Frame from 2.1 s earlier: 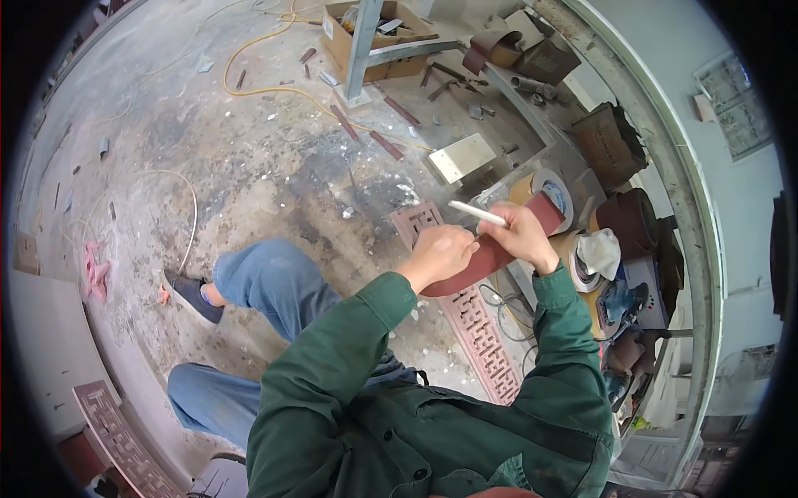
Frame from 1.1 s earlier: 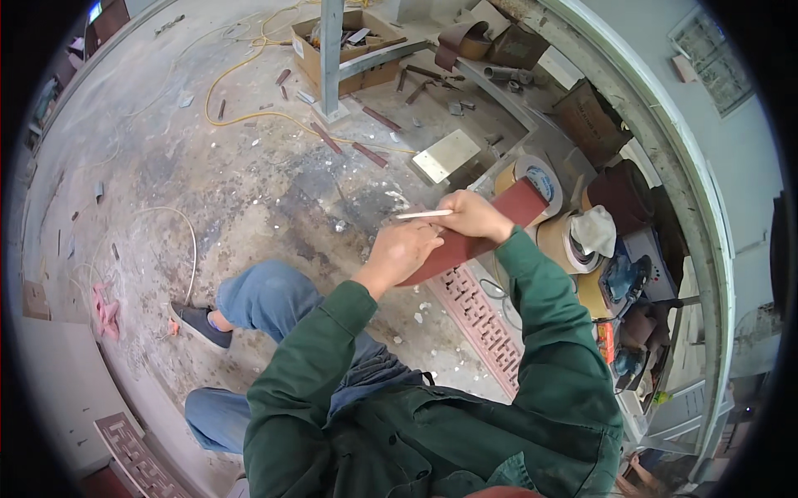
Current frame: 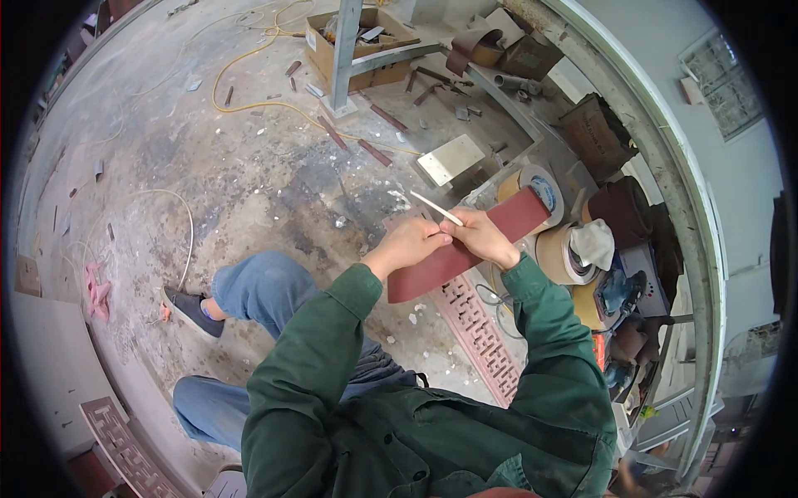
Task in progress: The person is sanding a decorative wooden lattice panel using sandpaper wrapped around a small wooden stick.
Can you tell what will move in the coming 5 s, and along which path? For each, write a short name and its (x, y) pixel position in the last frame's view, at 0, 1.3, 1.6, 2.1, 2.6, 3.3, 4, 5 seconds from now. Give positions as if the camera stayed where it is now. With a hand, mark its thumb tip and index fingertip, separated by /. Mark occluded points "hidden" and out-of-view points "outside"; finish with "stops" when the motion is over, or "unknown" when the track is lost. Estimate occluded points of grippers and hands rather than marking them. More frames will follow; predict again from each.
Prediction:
small pale wooden stick: (438, 209) (192, 358) (228, 445) outside outside outside outside outside
red sandpaper piece with printed backing: (418, 276) (153, 357) (189, 446) outside outside outside outside outside
left hand: (447, 244)/(441, 245) (144, 391)/(155, 374) (183, 457)/(171, 447) (188, 496)/(182, 494) outside outside outside outside
right hand: (442, 224)/(441, 230) (196, 354)/(176, 354) (225, 437)/(207, 451) outside outside outside/(192, 492) (209, 497)/(207, 494) outside

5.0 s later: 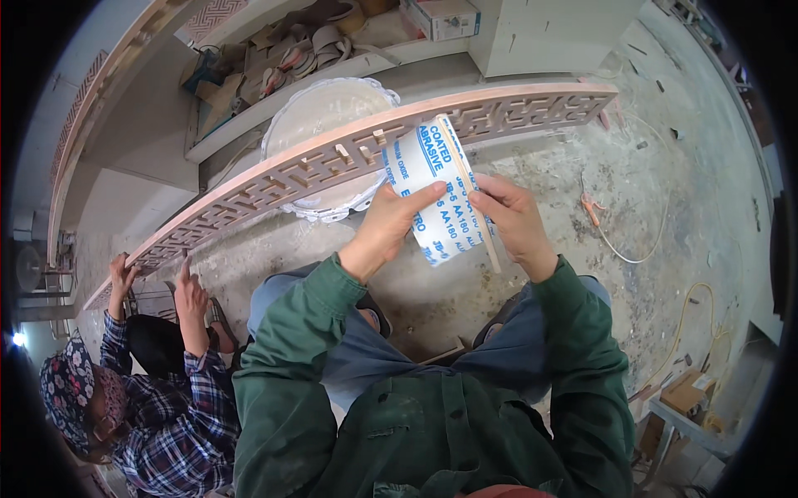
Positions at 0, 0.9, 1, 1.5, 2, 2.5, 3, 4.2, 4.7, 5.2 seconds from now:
small pale wooden stick: (474, 194) (475, 278) (477, 280) (465, 276) (457, 273) hidden hidden hidden hidden hidden
red sandpaper piece with printed backing: (435, 190) (431, 216) (431, 217) (435, 215) (435, 217) (444, 217) (434, 212) (441, 203) (438, 199) (441, 193)
left hand: (443, 190)/(444, 178) (444, 195)/(441, 190) (444, 195)/(440, 190) (446, 200)/(441, 203) (446, 203)/(441, 206) (455, 206)/(450, 208) (444, 191)/(443, 205) (448, 192)/(445, 184) (439, 184)/(442, 174) (436, 187)/(440, 173)
right hand: (473, 197)/(463, 178) (458, 220)/(453, 193) (458, 219)/(453, 194) (453, 217)/(453, 207) (456, 221)/(455, 213) (458, 221)/(466, 215) (452, 222)/(454, 207) (452, 217)/(461, 209) (449, 225)/(459, 208) (457, 218)/(466, 207)

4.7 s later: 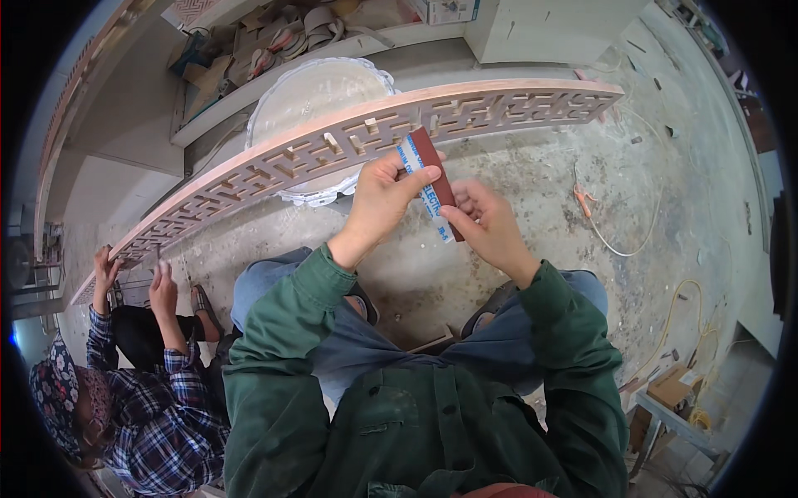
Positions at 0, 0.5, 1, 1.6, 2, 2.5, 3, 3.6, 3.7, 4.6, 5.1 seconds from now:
red sandpaper piece with printed backing: (433, 186) (436, 179) (452, 204) (509, 155) (500, 143) (502, 137) (483, 140) (493, 126) (492, 122) (500, 116) (501, 135)
left hand: (434, 170)/(437, 159) (430, 173)/(435, 159) (425, 173)/(433, 162) (411, 127)/(409, 104) (415, 116)/(383, 109) (424, 117)/(387, 113) (422, 115)/(391, 111) (424, 116)/(393, 111) (423, 117)/(391, 113) (428, 113)/(395, 108) (424, 115)/(388, 110)
right hand: (443, 213)/(453, 196) (451, 206)/(461, 195) (460, 208)/(447, 175) (514, 183)/(506, 145) (508, 174)/(500, 136) (515, 175)/(507, 136) (505, 174)/(490, 137) (508, 160)/(494, 118) (507, 156)/(492, 115) (517, 161)/(502, 114) (517, 166)/(505, 129)

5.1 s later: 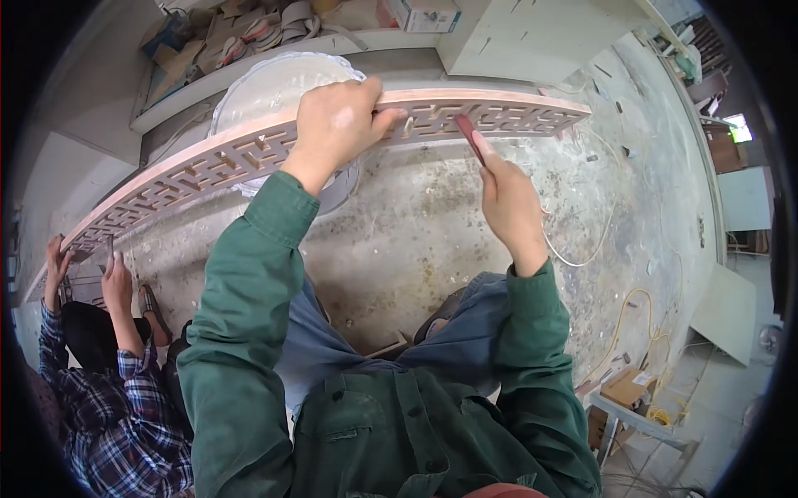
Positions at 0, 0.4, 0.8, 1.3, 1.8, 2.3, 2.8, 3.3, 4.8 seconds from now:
red sandpaper piece with printed backing: (473, 141) (459, 124) (456, 125) (482, 144) (475, 144) (461, 142) (473, 125) (475, 113) (480, 118)
right hand: (485, 172)/(477, 136) (469, 161)/(461, 115) (472, 176)/(464, 129) (483, 152)/(481, 126) (477, 152)/(469, 133) (479, 185)/(474, 151) (480, 153)/(479, 123) (479, 131)/(480, 137) (493, 146)/(494, 143)

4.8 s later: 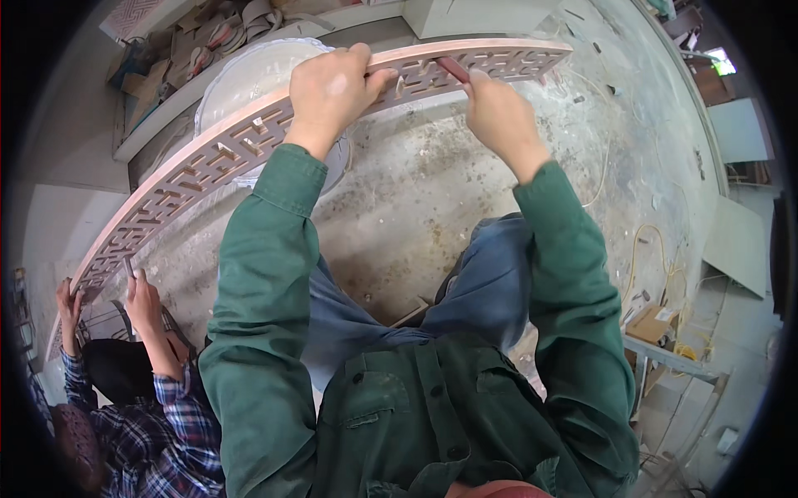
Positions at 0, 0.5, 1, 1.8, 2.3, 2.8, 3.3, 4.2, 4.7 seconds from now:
small pale wooden stick: hidden hidden hidden hidden hidden hidden hidden (427, 210) (478, 193)
red sandpaper piece with printed backing: (456, 71) (435, 63) (438, 61) (439, 58) (458, 122) (440, 101) (434, 127) (413, 126) (430, 111)
left hand: (388, 75)/(355, 72) (388, 76)/(352, 73) (391, 75)/(352, 75) (390, 74)/(352, 71) (388, 77)/(349, 76) (398, 73)/(369, 57) (434, 106)/(430, 107) (385, 82)/(350, 80) (387, 80)/(351, 79)
right hand: (474, 96)/(475, 93) (456, 93)/(457, 90) (456, 86)/(458, 82) (454, 85)/(454, 80) (471, 147)/(467, 140) (454, 127)/(450, 89) (440, 154)/(440, 142) (413, 109)/(403, 123) (426, 94)/(416, 112)

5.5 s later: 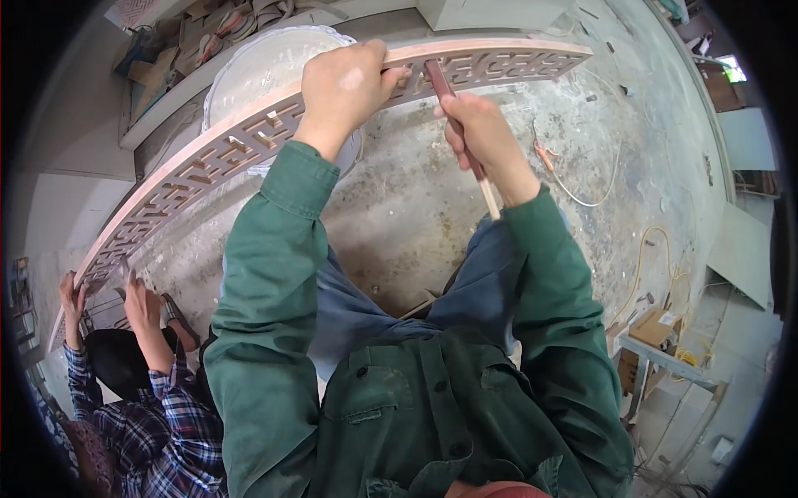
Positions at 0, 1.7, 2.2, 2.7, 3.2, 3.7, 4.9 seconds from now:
small pale wooden stick: (489, 199) (482, 150) (466, 168) (475, 180) (483, 192) (490, 203) hidden
red sandpaper piece with printed backing: (450, 110) (456, 94) (441, 97) (455, 83) (444, 63) (439, 119) (454, 149)
left hand: (405, 74)/(371, 69) (407, 73)/(370, 70) (403, 74)/(369, 71) (400, 72)/(365, 70) (405, 74)/(372, 70) (403, 72)/(368, 68) (443, 110)/(452, 114)
right hand: (442, 91)/(435, 109) (444, 74)/(437, 92) (433, 79)/(426, 99) (452, 108)/(457, 114) (445, 87)/(453, 83) (443, 123)/(443, 145) (459, 145)/(442, 158)

